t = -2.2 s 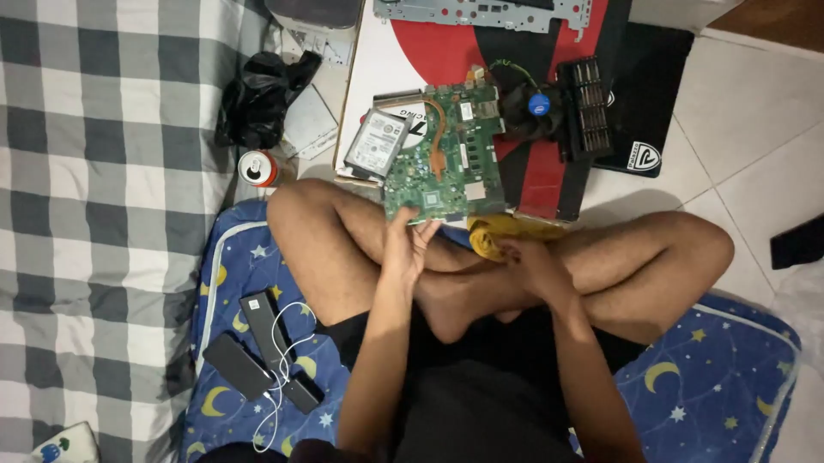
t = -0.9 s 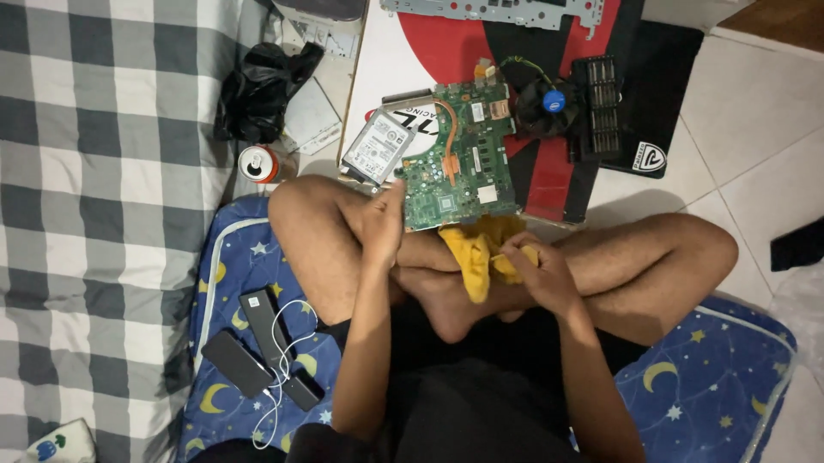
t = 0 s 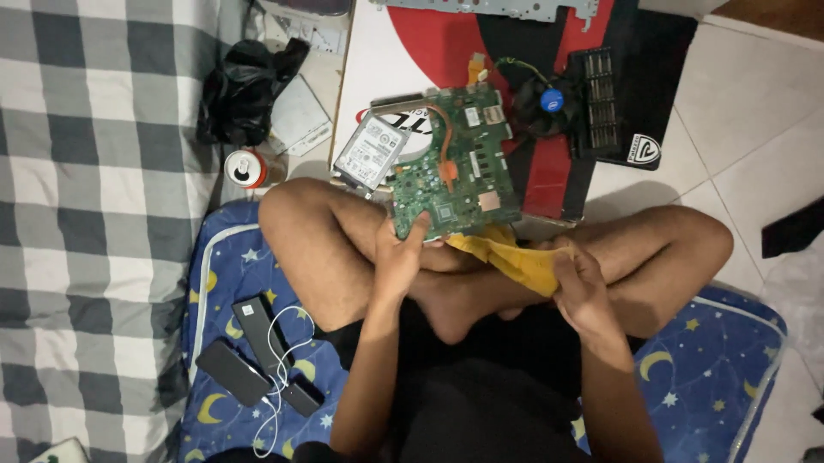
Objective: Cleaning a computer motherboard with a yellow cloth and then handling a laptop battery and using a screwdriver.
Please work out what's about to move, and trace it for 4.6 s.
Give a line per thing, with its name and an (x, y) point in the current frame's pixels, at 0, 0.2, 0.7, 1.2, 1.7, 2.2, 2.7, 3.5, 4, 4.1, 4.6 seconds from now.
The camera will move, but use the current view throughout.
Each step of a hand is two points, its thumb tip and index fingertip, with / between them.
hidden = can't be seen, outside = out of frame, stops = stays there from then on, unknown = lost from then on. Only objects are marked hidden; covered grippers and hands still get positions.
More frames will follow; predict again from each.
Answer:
green laptop motherboard: (456, 168) (447, 173) (393, 179) (298, 181) (447, 237) (470, 233) (479, 245) (467, 224) (468, 214) (462, 212) (436, 192)
yellow cloth: (512, 258) (516, 258) (541, 258) (561, 248) (502, 280) (506, 249) (511, 262) (492, 243) (489, 221) (496, 223) (497, 247)
left hand: (426, 212)/(427, 208) (416, 219)/(418, 221) (380, 246)/(372, 260) (298, 261)/(270, 256) (337, 264)/(359, 235) (395, 274)/(414, 236) (382, 276)/(413, 237) (400, 250)/(423, 223) (412, 237)/(430, 223) (407, 231)/(427, 213) (372, 215)/(385, 201)
right hand: (557, 250)/(550, 266) (558, 250)/(550, 263) (603, 264)/(585, 261) (681, 295)/(636, 249) (513, 315)/(528, 321) (482, 295)/(477, 273) (497, 288)/(489, 277) (468, 269)/(461, 254) (471, 242)/(465, 226) (493, 238)/(489, 225) (530, 178)/(525, 172)

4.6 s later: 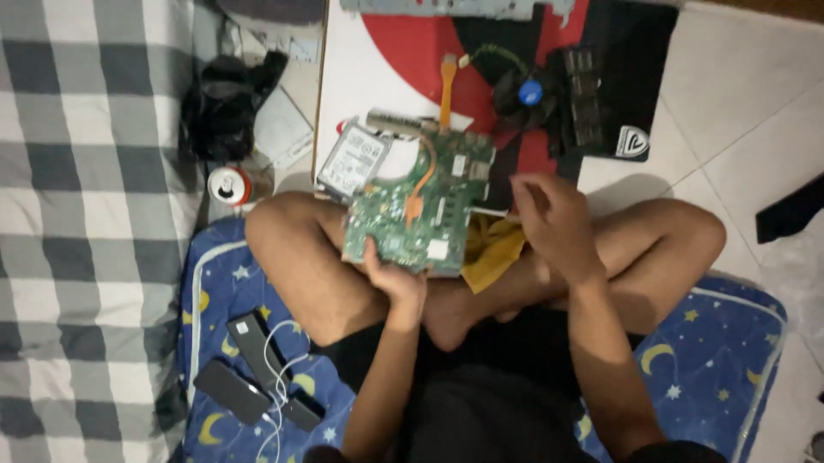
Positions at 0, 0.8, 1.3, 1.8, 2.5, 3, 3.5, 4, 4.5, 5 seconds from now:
green laptop motherboard: (422, 201) (375, 164) (398, 102) (360, 147) (354, 160) (359, 136) (445, 225) (452, 220) (447, 217) (447, 211)
small orange brush: (447, 93) (453, 81) (464, 114) (504, 155) (583, 139) (588, 157) (538, 191) (511, 194) (497, 194) (494, 196)
left hand: (359, 228)/(372, 212) (303, 194)/(318, 173) (327, 142)/(343, 125) (300, 188)/(312, 165) (301, 208)/(301, 184) (302, 183)/(307, 158) (394, 256)/(404, 239) (434, 239)/(427, 230) (431, 242)/(426, 238) (435, 259)/(445, 266)
right hand: (515, 182)/(510, 177) (451, 145)/(456, 122) (477, 139)/(470, 132) (529, 178)/(518, 156) (549, 152)/(607, 125) (568, 163)/(611, 139) (543, 215)/(533, 212) (505, 217)/(511, 194) (509, 182)/(496, 197) (506, 187)/(491, 199)

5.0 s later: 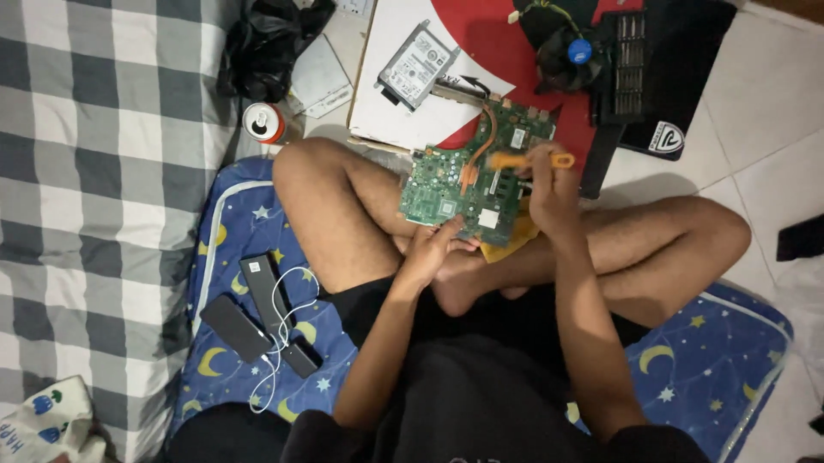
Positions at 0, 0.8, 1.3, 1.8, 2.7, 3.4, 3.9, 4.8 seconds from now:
green laptop motherboard: (476, 174) (457, 118) (456, 126) (462, 132) stops
small orange brush: (528, 161) (541, 132) (537, 139) (543, 159) stops
black screwdriver bit tray: (623, 68) (623, 68) (623, 68) (623, 68) (638, 80) (612, 163) (487, 219) (503, 228)
black case sleeve with white sticker: (266, 293) (266, 293) (266, 293) (257, 279) (201, 277) (462, 266) (452, 285) (459, 300)
left hand: (459, 218)/(467, 226) (447, 169)/(457, 168) (425, 167)/(448, 185) (260, 261)/(235, 268) (173, 276)/(128, 273) (491, 235)/(482, 231) (471, 224)/(474, 227) (485, 249)/(493, 251)
right hand: (543, 150)/(526, 162) (544, 140)/(543, 128) (544, 170)/(533, 156) (568, 184)/(558, 176) (627, 103)/(640, 105) (599, 196)/(611, 195) (493, 255)/(501, 233) (498, 254)/(485, 228)

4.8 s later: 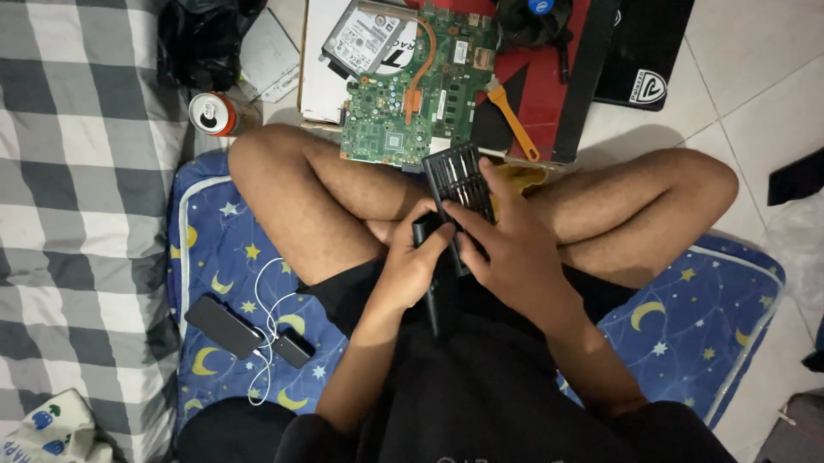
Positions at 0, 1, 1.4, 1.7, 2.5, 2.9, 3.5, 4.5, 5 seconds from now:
black screwdriver bit tray: (463, 199) (457, 220) (459, 225) (460, 226) (462, 225) (481, 236) (513, 247) (470, 204) (476, 217)
black case sleeve with white sticker: (433, 277) (432, 293) (428, 290) (424, 290) (416, 275) (424, 289) (446, 291) (428, 247) (394, 242)
left hand: (451, 222)/(458, 224) (446, 236)/(453, 241) (444, 240)/(449, 233) (444, 240)/(453, 241) (446, 240)/(448, 237) (459, 250)/(462, 249) (483, 265)/(491, 254) (448, 231)/(451, 215) (418, 239)/(412, 224)
right hand: (463, 227)/(446, 200) (449, 245)/(450, 228) (454, 244)/(455, 233) (454, 247)/(451, 232) (482, 241)/(483, 231) (520, 207)/(522, 195) (538, 211)/(524, 209) (487, 270)/(478, 234) (528, 247)/(501, 234)

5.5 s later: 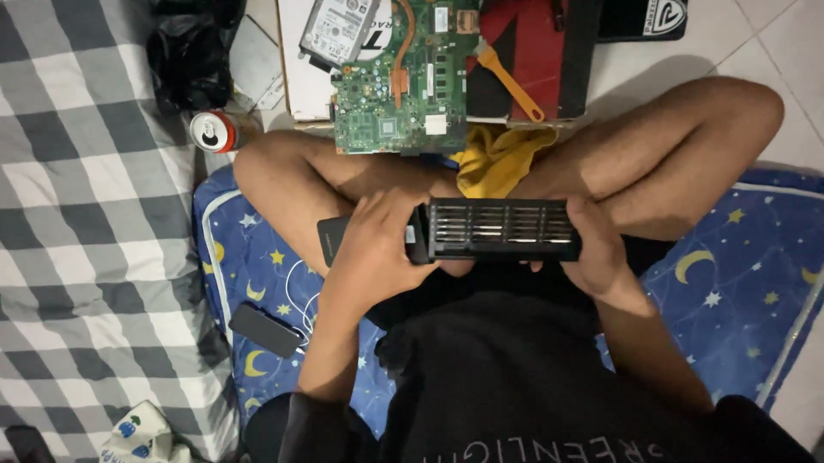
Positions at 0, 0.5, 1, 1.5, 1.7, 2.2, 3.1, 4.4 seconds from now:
black screwdriver bit tray: (502, 230) (510, 231) (508, 234) (492, 254) (495, 255) (454, 270) hidden (387, 239)
black case sleeve with white sticker: (371, 238) (376, 237) (422, 237) (451, 255) (455, 255) (454, 268) (452, 229) (522, 218)
left hand: (443, 251)/(433, 204) (447, 260)/(453, 200) (484, 263)/(491, 203) (509, 255)/(518, 196) (523, 260)/(523, 191) (502, 304)/(492, 228) (430, 229)/(424, 165) (329, 192)/(358, 174)
right hand: (574, 195)/(532, 219) (568, 202)/(539, 199) (525, 202)/(488, 232) (504, 250)/(473, 215) (505, 263)/(474, 213) (492, 298)/(461, 209) (460, 280)/(450, 219) (539, 246)/(519, 217)

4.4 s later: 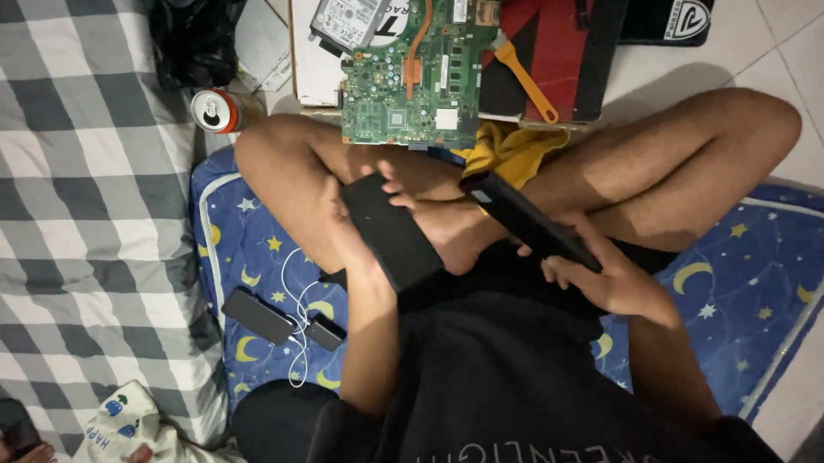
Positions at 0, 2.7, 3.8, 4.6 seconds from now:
black case sleeve with white sticker: (532, 223) (495, 230) (479, 241) (470, 231)
left hand: (336, 182)/(366, 166) (399, 304)/(405, 303) (396, 250)/(420, 237) (471, 241)/(452, 206)
right hand: (547, 253)/(529, 222) (538, 214)/(541, 170) (531, 235)/(529, 203) (517, 209)/(516, 205)

